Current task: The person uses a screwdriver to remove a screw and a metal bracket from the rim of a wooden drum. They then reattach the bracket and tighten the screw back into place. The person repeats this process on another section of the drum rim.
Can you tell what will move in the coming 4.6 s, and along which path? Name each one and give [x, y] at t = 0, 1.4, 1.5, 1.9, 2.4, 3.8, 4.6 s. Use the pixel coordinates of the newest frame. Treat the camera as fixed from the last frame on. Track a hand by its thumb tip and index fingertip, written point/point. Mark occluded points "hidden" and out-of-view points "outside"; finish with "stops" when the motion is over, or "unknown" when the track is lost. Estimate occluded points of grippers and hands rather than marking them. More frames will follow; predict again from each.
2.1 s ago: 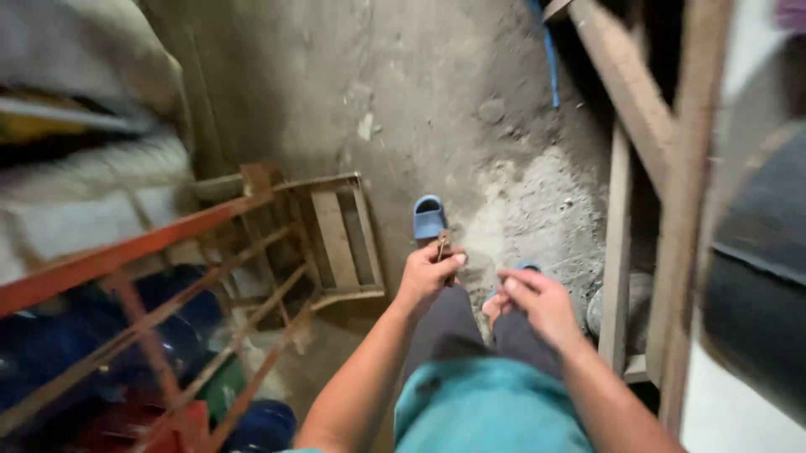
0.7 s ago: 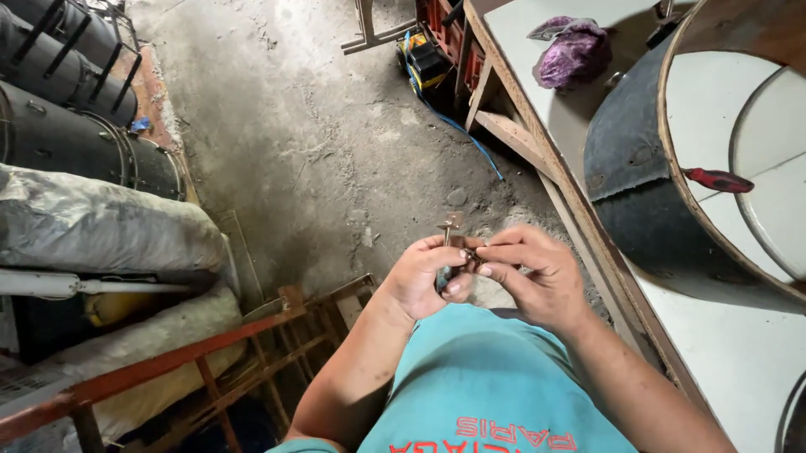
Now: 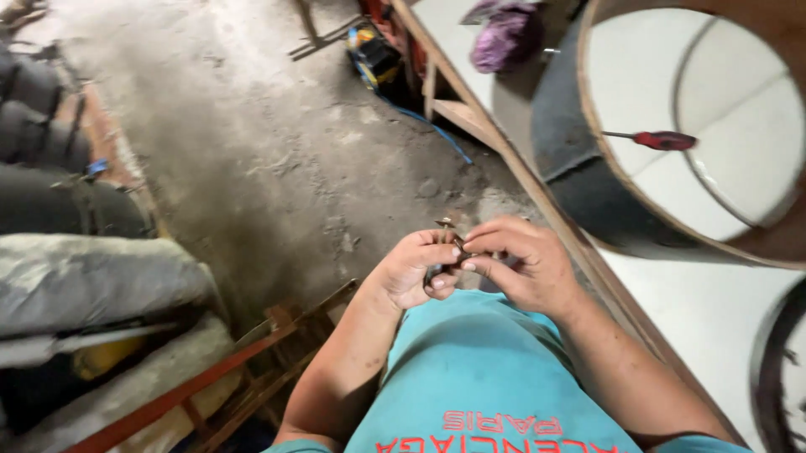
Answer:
metal bracket: [448, 242] [548, 136] [556, 141] [571, 148] [545, 159] [554, 154] [559, 149]
small dark screw: [463, 252] [608, 140] [607, 144] [583, 133] hidden hidden hidden
left hand: [460, 253]/[457, 251] [560, 139]/[558, 124] [561, 141]/[562, 128] [566, 141]/[568, 120] [546, 148]/[547, 138] [557, 146]/[558, 135] [573, 147]/[557, 132]
right hand: [465, 259]/[467, 247] [612, 141]/[613, 140] [611, 144]/[608, 141] [591, 136]/[585, 133] [581, 138]/[569, 136] [575, 147]/[568, 144] [579, 135]/[572, 143]

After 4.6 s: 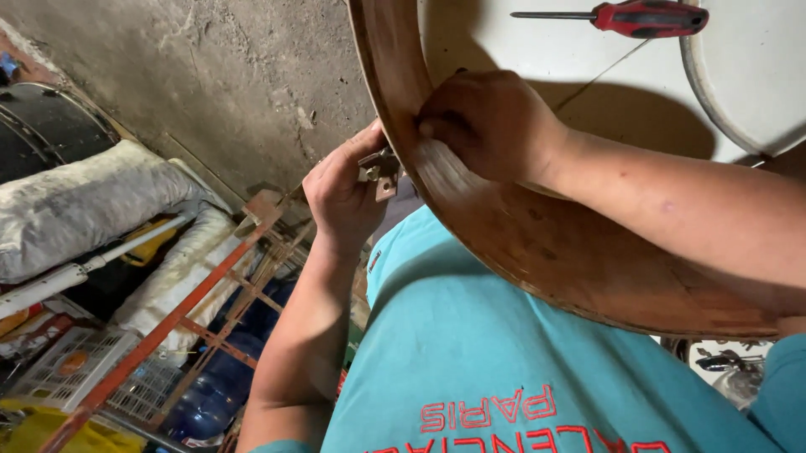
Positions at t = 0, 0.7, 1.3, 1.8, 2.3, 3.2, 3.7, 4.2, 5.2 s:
metal bracket: [380, 172] [383, 170] [382, 170] [385, 167] [386, 169] [389, 168] [389, 157] [378, 129] [394, 140]
left hand: [401, 165]/[381, 132] [395, 157]/[381, 133] [395, 156]/[381, 131] [399, 155]/[383, 131] [396, 158]/[384, 130] [373, 152]/[386, 132] [399, 147]/[384, 121] stops
right hand: [425, 124]/[423, 127] [432, 120]/[432, 124] [440, 73]/[439, 129] [433, 106]/[452, 128] [435, 114]/[431, 115] [434, 116]/[434, 120] [437, 92]/[442, 143] [473, 97]/[468, 115] [463, 116]/[469, 104]

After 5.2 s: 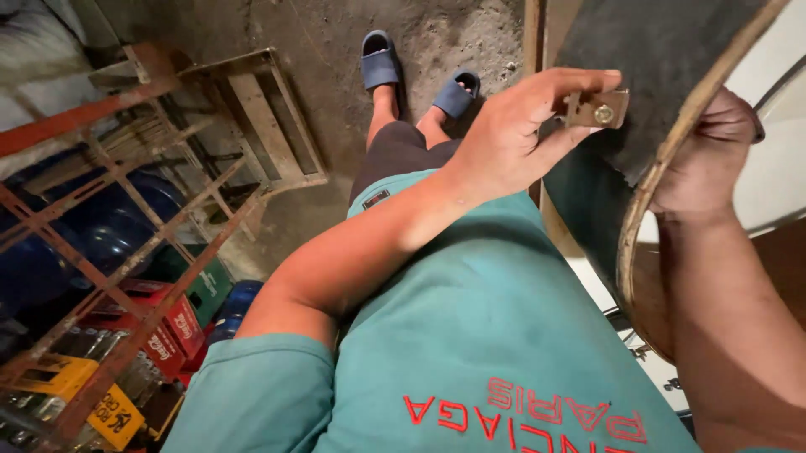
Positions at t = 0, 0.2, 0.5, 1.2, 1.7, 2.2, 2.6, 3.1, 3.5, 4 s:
metal bracket: [597, 109] [610, 128] [620, 121] [583, 112] [567, 111] [628, 123] [611, 116] [618, 120] stops
red and black screwdriver: [757, 128] [757, 128] [757, 128] [757, 128] [757, 128] [721, 109] [699, 97] [682, 143] stops
left hand: [592, 122]/[603, 84] [601, 124]/[622, 89] [598, 117]/[626, 89] [594, 116]/[616, 82] [582, 122]/[602, 82] [625, 232]/[640, 94] [634, 261]/[610, 88] [649, 260]/[619, 84] stops
right hand: [628, 119]/[651, 112] [628, 119]/[646, 107] [635, 113]/[648, 101] [640, 101]/[624, 102] [614, 76]/[619, 120] unknown

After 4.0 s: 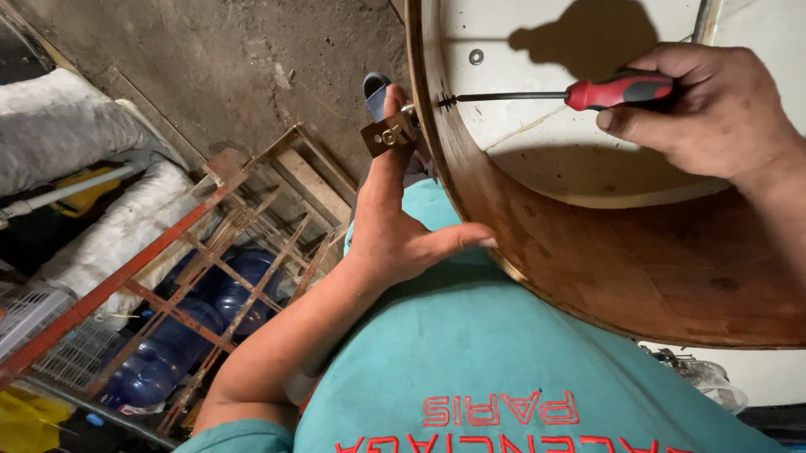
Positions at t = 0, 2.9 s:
left hand: [484, 242]/[387, 99] [409, 119]/[405, 112]
right hand: [609, 119]/[617, 97] [619, 96]/[621, 55]

